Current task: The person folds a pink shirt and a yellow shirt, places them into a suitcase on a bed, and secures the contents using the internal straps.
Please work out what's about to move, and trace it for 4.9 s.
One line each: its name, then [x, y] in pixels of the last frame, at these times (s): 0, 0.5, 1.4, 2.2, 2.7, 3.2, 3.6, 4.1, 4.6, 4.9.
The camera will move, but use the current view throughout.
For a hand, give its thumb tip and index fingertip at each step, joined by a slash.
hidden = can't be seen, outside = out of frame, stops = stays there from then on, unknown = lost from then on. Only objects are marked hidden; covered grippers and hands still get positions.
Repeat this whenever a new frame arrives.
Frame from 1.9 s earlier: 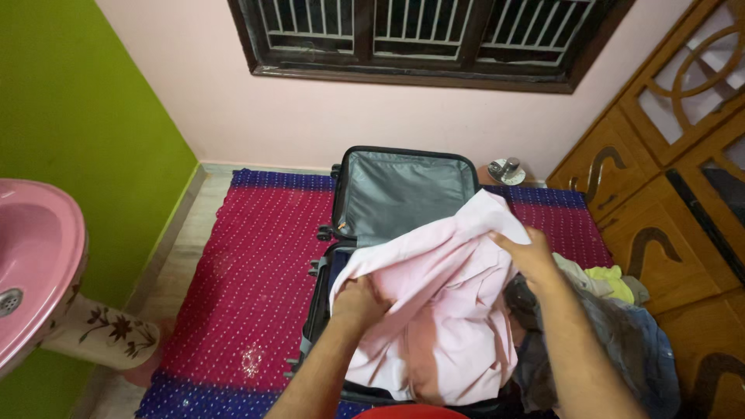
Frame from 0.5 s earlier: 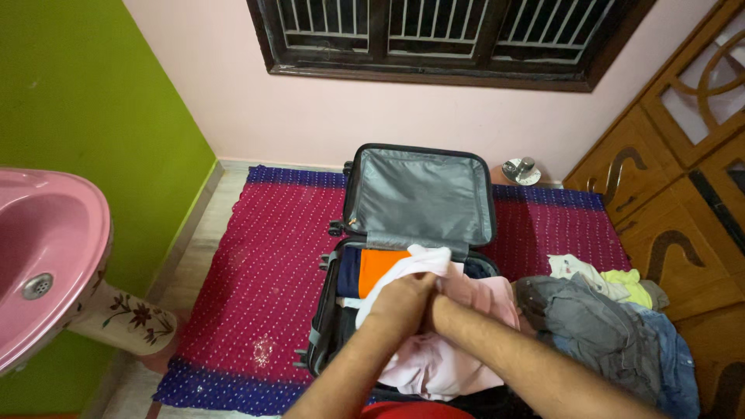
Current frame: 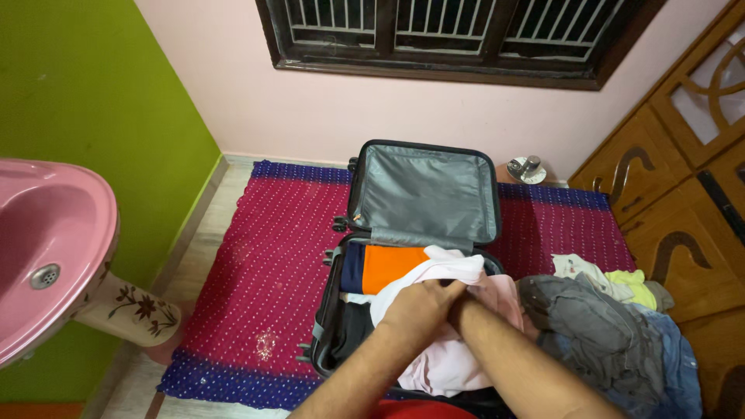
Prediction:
pink shirt: [448, 332] [459, 315] [436, 315] [438, 302] [432, 318] [431, 318] [429, 322] [435, 325] [434, 322] [438, 319]
left hand: [444, 313]/[461, 276] [467, 325]/[501, 291] [388, 272]/[386, 252] [400, 238]/[400, 228] [398, 236]/[404, 232] [430, 268]/[409, 230] [423, 248]/[422, 248] [446, 247]/[445, 256] [426, 258]/[436, 232] [425, 251]/[424, 232]
right hand: [426, 282]/[419, 278] [432, 283]/[425, 277] [428, 275]/[417, 258] [453, 233]/[463, 212] [433, 279]/[438, 250] [460, 236]/[462, 239] [465, 247]/[469, 220] [438, 283]/[433, 276] [445, 272]/[439, 258] [436, 259]/[446, 242]

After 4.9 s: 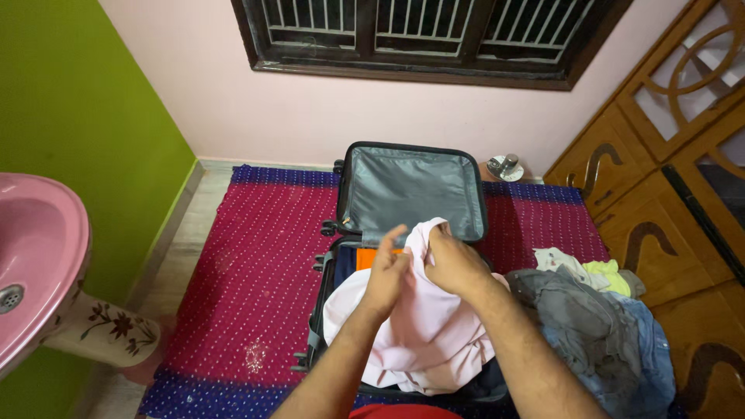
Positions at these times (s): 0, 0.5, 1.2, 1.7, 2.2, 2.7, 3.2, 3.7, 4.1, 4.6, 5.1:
left hand: [408, 251]/[406, 231] [378, 247]/[377, 235] [404, 243]/[417, 253] [396, 229]/[407, 245] [399, 233]/[413, 236] [397, 234]/[403, 231] [401, 239]/[392, 229] [413, 251]/[386, 210] [371, 256]/[378, 253] [438, 317]/[437, 272] [393, 241]/[401, 237]
right hand: [419, 257]/[428, 241] [455, 225]/[467, 219] [426, 264]/[431, 249] [432, 253]/[431, 232] [437, 250]/[439, 234] [420, 270]/[426, 240] [424, 269]/[435, 261] [449, 222]/[460, 219] [466, 237]/[469, 221] [450, 279]/[450, 281] [452, 264]/[445, 262]

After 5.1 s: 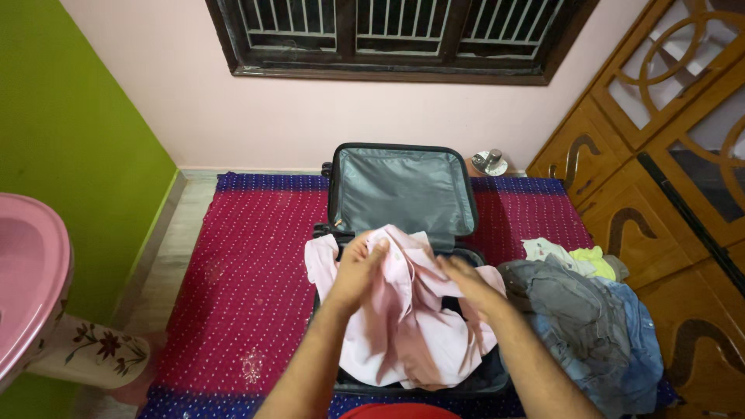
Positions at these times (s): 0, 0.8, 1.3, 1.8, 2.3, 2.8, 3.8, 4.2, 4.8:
pink shirt: [407, 312] [404, 318] [403, 315] [401, 312] [434, 290] [448, 285] [409, 286] [409, 303] [416, 295]
left hand: [385, 244]/[393, 240] [402, 240]/[396, 259] [370, 230]/[382, 239] [383, 232]/[393, 254] [435, 241]/[452, 263] [451, 246]/[466, 276] [368, 216]/[379, 229] [398, 248]/[393, 252] [391, 289]/[367, 253]
right hand: [444, 264]/[437, 262] [413, 270]/[407, 223] [415, 282]/[412, 290] [405, 280]/[398, 289] [456, 241]/[439, 246] [472, 235]/[457, 245] [424, 278]/[416, 283] [421, 264]/[411, 266] [459, 261]/[446, 265]

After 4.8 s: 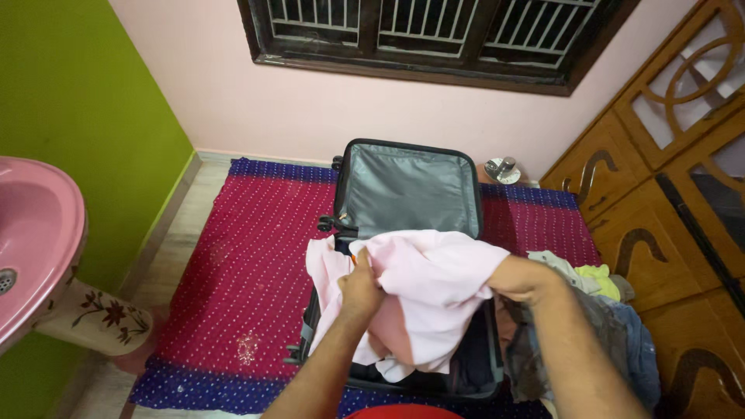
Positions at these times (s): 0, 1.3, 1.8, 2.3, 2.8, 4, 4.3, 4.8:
pink shirt: [410, 293] [408, 305] [396, 305] [399, 305] [418, 302] [408, 316] [410, 314] [418, 313]
left hand: [386, 285]/[365, 248] [455, 244]/[457, 243] [462, 259]/[462, 265] [457, 272]/[468, 266] [425, 277]/[418, 278] [431, 253]/[441, 279] [439, 256]/[438, 285] [451, 254]/[467, 273]
right hand: [455, 262]/[441, 265] [468, 255]/[472, 249] [455, 296]/[459, 294] [465, 291]/[457, 288] [486, 271]/[488, 243] [466, 284]/[474, 260] [484, 271]/[480, 266] [503, 271]/[493, 267]

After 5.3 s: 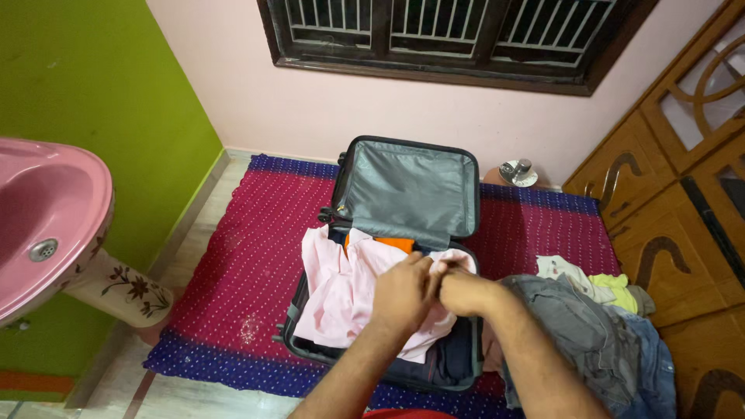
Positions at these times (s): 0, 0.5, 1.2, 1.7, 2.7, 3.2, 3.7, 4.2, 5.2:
pink shirt: [367, 293] [372, 294] [387, 283] [369, 294] [383, 290] [387, 295] [384, 290] [390, 284] [388, 273]
left hand: [443, 267]/[432, 274] [416, 278]/[418, 251] [379, 248]/[376, 246] [399, 259]/[402, 247] [369, 252]/[365, 240] [374, 294]/[374, 257] [367, 228]/[373, 220] [367, 218]/[369, 230] [361, 202]/[365, 199]
right hand: [435, 291]/[431, 293] [439, 295]/[437, 290] [522, 233]/[540, 211] [452, 247]/[470, 210] [440, 265]/[442, 230] [416, 249]/[406, 241] [418, 268]/[414, 219] [435, 220]/[427, 203] [429, 264]/[434, 205]

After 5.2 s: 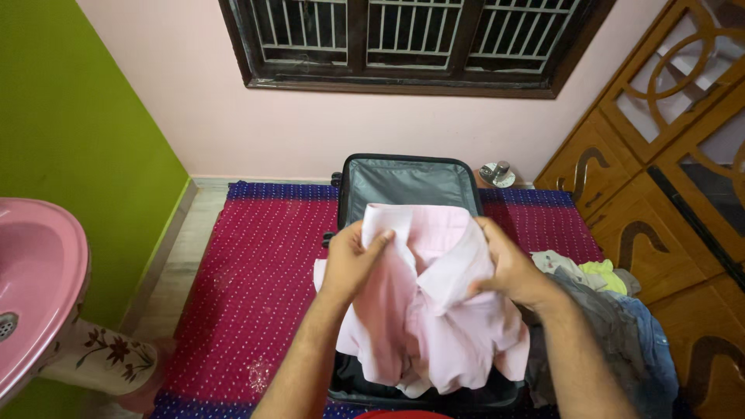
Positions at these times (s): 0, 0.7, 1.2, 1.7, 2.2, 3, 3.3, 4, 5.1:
pink shirt: [428, 303] [421, 305] [422, 325] [424, 318] [429, 330] [452, 318] [460, 309] [495, 295] [490, 297]
left hand: [392, 233]/[394, 229] [393, 235]/[389, 243] [414, 234]/[418, 248] [407, 232]/[413, 234] [423, 248]/[422, 242] [440, 294]/[415, 271] [435, 293]/[420, 281] [444, 305]/[424, 271] [543, 311]/[497, 305]
right hand: [469, 287]/[460, 227] [459, 234]/[462, 239] [425, 244]/[430, 219] [428, 250]/[415, 234] [425, 243]/[426, 221] [481, 220]/[481, 211] [512, 194]/[510, 185] [569, 143]/[572, 132] [531, 161]/[537, 152]

